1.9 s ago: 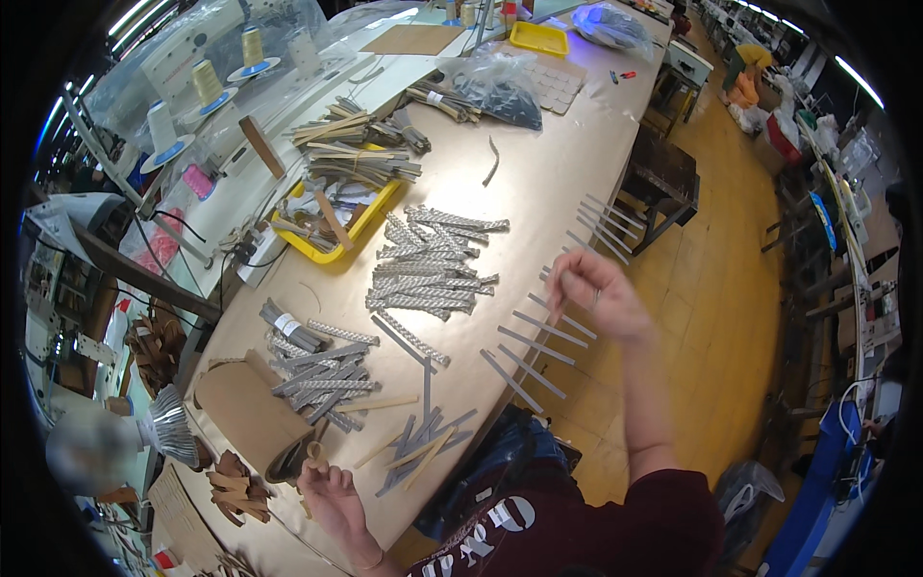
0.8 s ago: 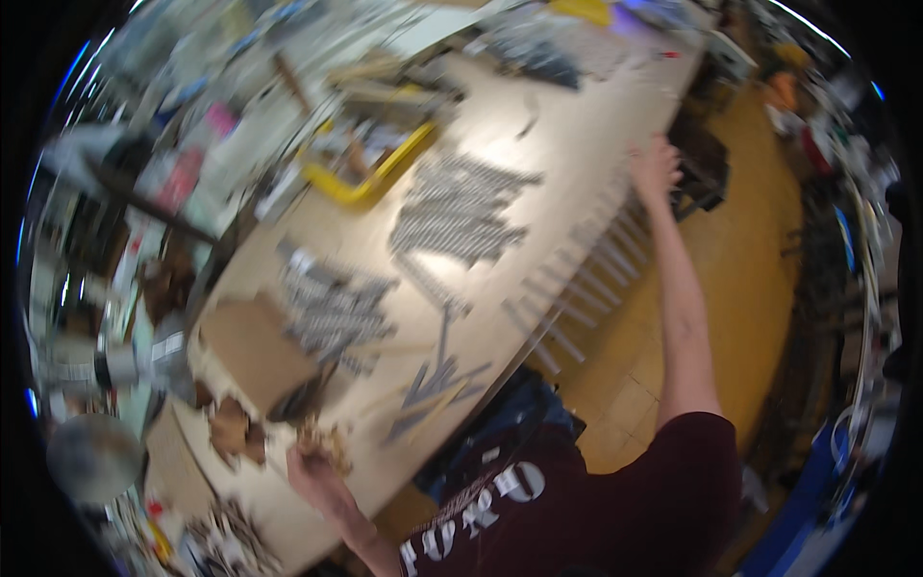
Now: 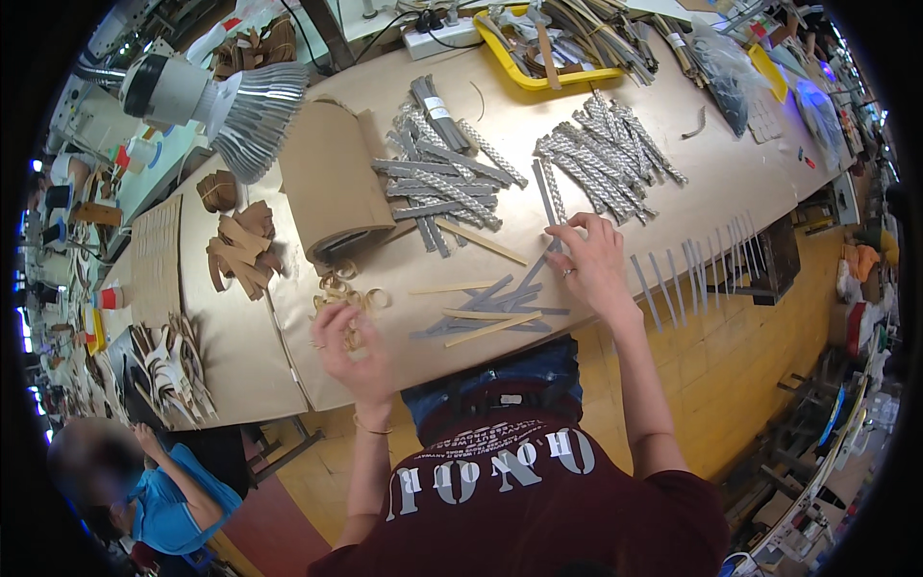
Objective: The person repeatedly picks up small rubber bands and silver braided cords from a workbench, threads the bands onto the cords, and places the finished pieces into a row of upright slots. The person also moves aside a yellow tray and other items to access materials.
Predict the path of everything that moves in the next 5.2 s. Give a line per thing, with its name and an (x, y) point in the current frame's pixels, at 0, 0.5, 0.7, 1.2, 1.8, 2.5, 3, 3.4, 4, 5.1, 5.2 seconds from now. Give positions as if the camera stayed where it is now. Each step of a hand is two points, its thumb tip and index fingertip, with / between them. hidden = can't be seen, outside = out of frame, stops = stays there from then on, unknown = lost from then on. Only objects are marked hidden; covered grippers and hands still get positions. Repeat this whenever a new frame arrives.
gray adhesive strip: hidden (498, 245) (499, 234) (453, 288) (454, 273) (464, 273) (495, 289) (362, 294) (287, 290) (403, 295) (403, 298)
curled tan backing paper: hidden hidden hidden hidden hidden hidden hidden (430, 297) (361, 270) (323, 303) (320, 302)
left hand: (363, 318)/(357, 309) (458, 320)/(452, 304) (434, 301)/(427, 282) (432, 303)/(426, 288) (453, 297)/(453, 263) (481, 315)/(491, 277) (487, 318)/(491, 275) (314, 304)/(327, 287) (326, 358)/(321, 339) (443, 373)/(446, 357) (444, 375)/(446, 359)
right hand: (553, 255)/(553, 233) (544, 260)/(543, 258) (543, 250)/(543, 237) (465, 296)/(464, 276) (506, 284)/(509, 269) (505, 312)/(503, 308) (506, 304)/(505, 302) (475, 309)/(475, 305) (380, 281)/(377, 265) (333, 294)/(337, 290) (326, 289)/(323, 278)

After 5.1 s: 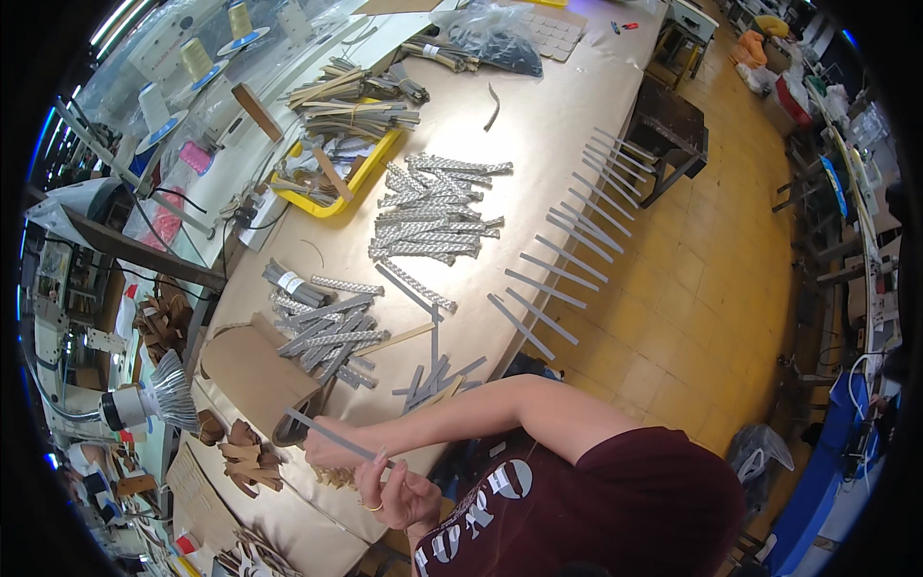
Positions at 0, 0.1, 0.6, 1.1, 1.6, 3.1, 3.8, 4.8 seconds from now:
gray adhesive strip: (337, 439) (338, 441) (393, 372) (600, 197) (602, 188) hidden hidden hidden
curled tan backing paper: (326, 464) (322, 465) (333, 431) stops
bunch of loose gray and tan strips: (437, 384) (437, 384) (437, 384) (437, 384) (437, 384) (437, 384) (437, 384) (421, 356)
left hand: (404, 473)/(397, 461) (404, 475)/(398, 463) (459, 419)/(455, 405) (474, 416)/(467, 393) (446, 413)/(438, 393) (424, 422)/(410, 406) (422, 432)/(409, 419) (424, 424)/(413, 410)
right hand: (329, 454)/(330, 449) (320, 454)/(313, 447) (392, 378)/(389, 390) (593, 184)/(596, 200) (581, 173)/(611, 195) (424, 299)/(429, 284) (446, 344)/(442, 332) (428, 381)/(417, 369)

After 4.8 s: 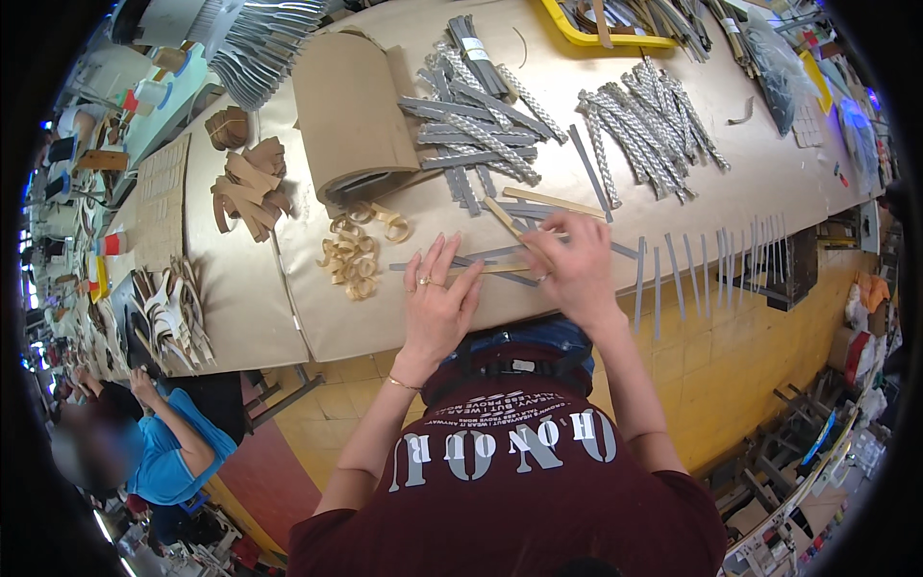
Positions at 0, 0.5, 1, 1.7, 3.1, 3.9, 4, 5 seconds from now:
gray adhesive strip: (505, 268) (501, 261) (490, 246) (518, 260) (526, 265) (497, 285) (466, 290) (474, 316)
curled tan backing paper: hidden hidden hidden hidden hidden (467, 271) (388, 251) (354, 295)
bunch of loose gray and tan strips: (541, 226) (531, 206) (546, 222) stops
left hand: (474, 285)/(478, 265) (468, 285)/(472, 262) (473, 254)/(482, 236) (504, 271)/(515, 246) (505, 296)/(521, 254) (439, 261)/(461, 257) (333, 240)/(358, 234) (318, 285)/(341, 287)
right hand: (527, 254)/(530, 236) (517, 243)/(531, 232) (501, 236)/(509, 225) (528, 284)/(524, 277) (533, 278)/(533, 271) (514, 303)/(521, 297) (511, 318)/(518, 309) (471, 283)/(450, 290)

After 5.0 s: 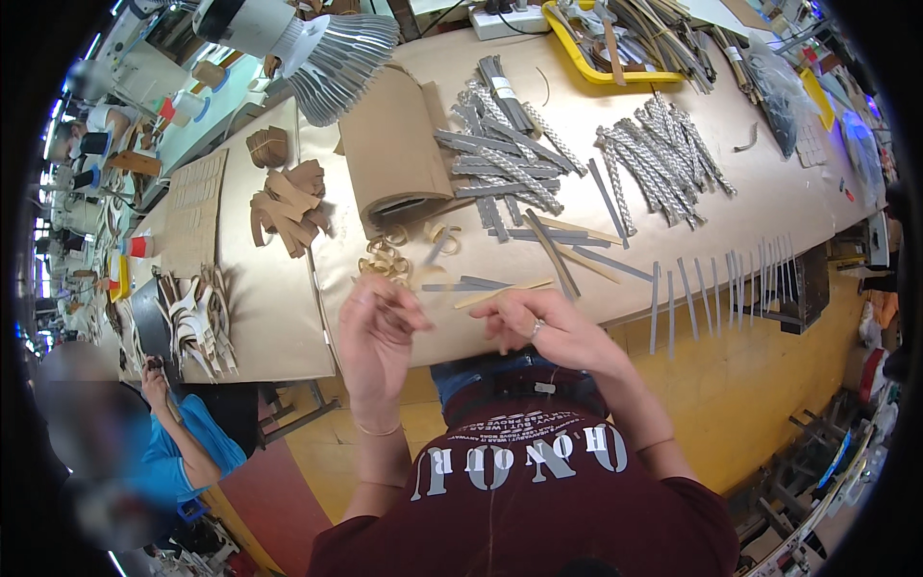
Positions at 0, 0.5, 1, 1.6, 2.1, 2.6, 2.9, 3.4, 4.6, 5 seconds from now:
gray adhesive strip: (502, 332) (556, 311) (770, 263) (744, 274) (744, 274) (753, 283) hidden hidden hidden hidden
curled tan backing paper: (392, 306) (525, 364) (424, 304) (380, 269) (382, 269) (350, 265) (347, 282) hidden hidden hidden
left hand: (360, 295)/(381, 298) (475, 332)/(489, 355) (400, 289)/(416, 302) (362, 259)/(380, 268) (364, 257)/(382, 266) (359, 269)/(357, 265) (361, 268)/(350, 260) (390, 297)/(388, 285) unknown
right hand: (501, 299)/(481, 307) (619, 249)/(580, 289) (778, 259)/(763, 255) (752, 258)/(754, 260) (745, 256)/(747, 270) (756, 273)/(769, 294) (703, 234)/(711, 240) (631, 234)/(637, 237) (566, 243)/(580, 230) (592, 235)/(599, 227)

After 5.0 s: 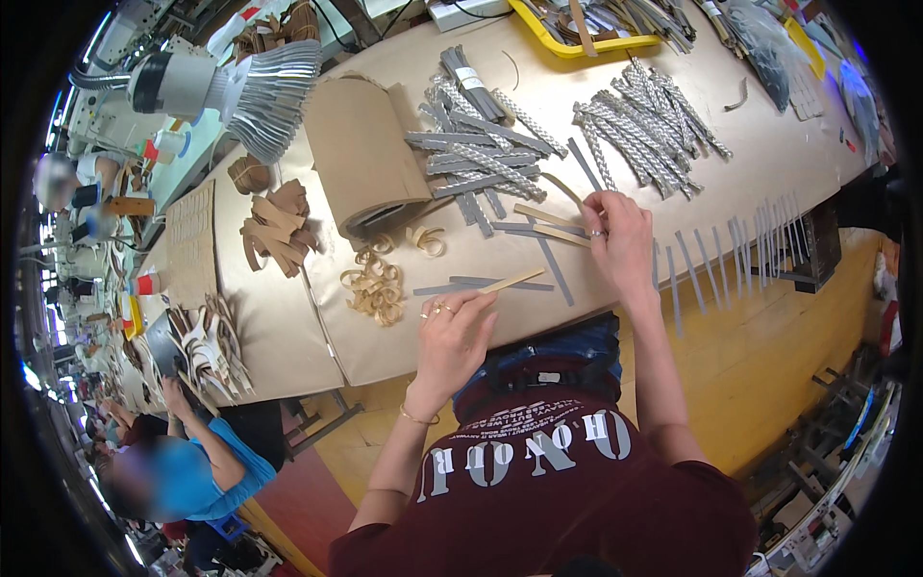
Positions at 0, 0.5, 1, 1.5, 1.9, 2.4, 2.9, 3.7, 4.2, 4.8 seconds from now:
bunch of loose gray and tan strips: (555, 224) (552, 227) (546, 234) (553, 239) (557, 232) (558, 227) (552, 235) (603, 211) (489, 292) (513, 310)
left hand: (489, 312)/(492, 290) (500, 296)/(503, 276) (503, 298)/(505, 279) (486, 298)/(478, 272) (493, 291)/(486, 282) (457, 281)/(455, 270) (479, 288)/(478, 272) (534, 255)/(545, 243) (455, 247)/(477, 263) (518, 297)/(535, 303)
right hand: (582, 217)/(589, 208) (563, 217)/(569, 207) (551, 251)/(556, 239) (554, 287)/(567, 249) (582, 263)/(609, 207) (561, 244)/(605, 196) (567, 273)/(585, 241) (611, 247)/(612, 252) (519, 341)/(519, 287) (553, 279)/(564, 244)

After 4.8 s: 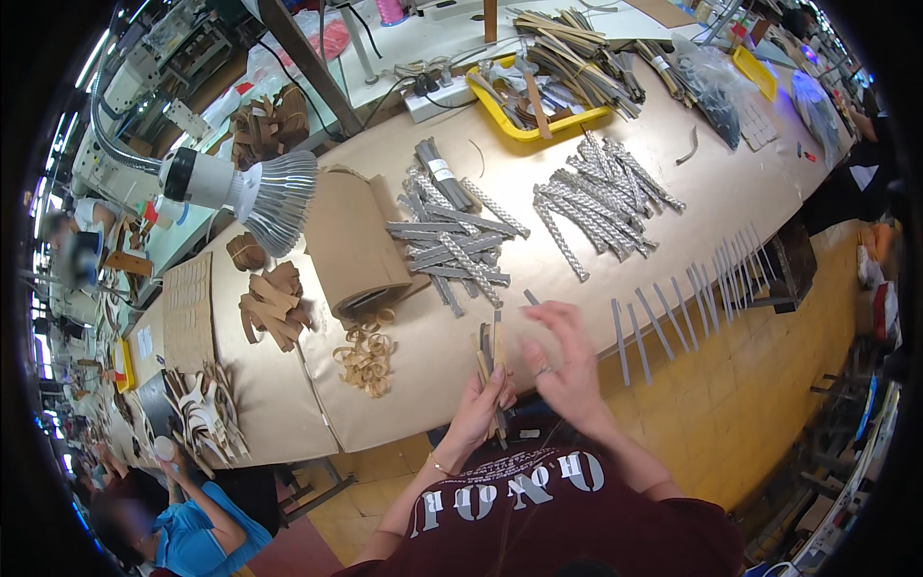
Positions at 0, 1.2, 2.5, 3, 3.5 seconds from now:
bunch of loose gray and tan strips: (492, 378) (480, 338) (484, 159) stops
gray strip with tan backing: (544, 314) (559, 300) hidden hidden hidden
strip bundle with white band: (623, 76) (623, 76) (623, 76) (620, 73) (652, 80)
left hand: (494, 365)/(511, 369) (486, 315)/(500, 319) (489, 143)/(465, 139) (511, 364)/(497, 331) (513, 363)/(504, 330)
right hand: (522, 346)/(530, 315) (565, 323)/(566, 322) (639, 207)/(639, 196) (614, 90)/(639, 78) (670, 93)/(653, 93)

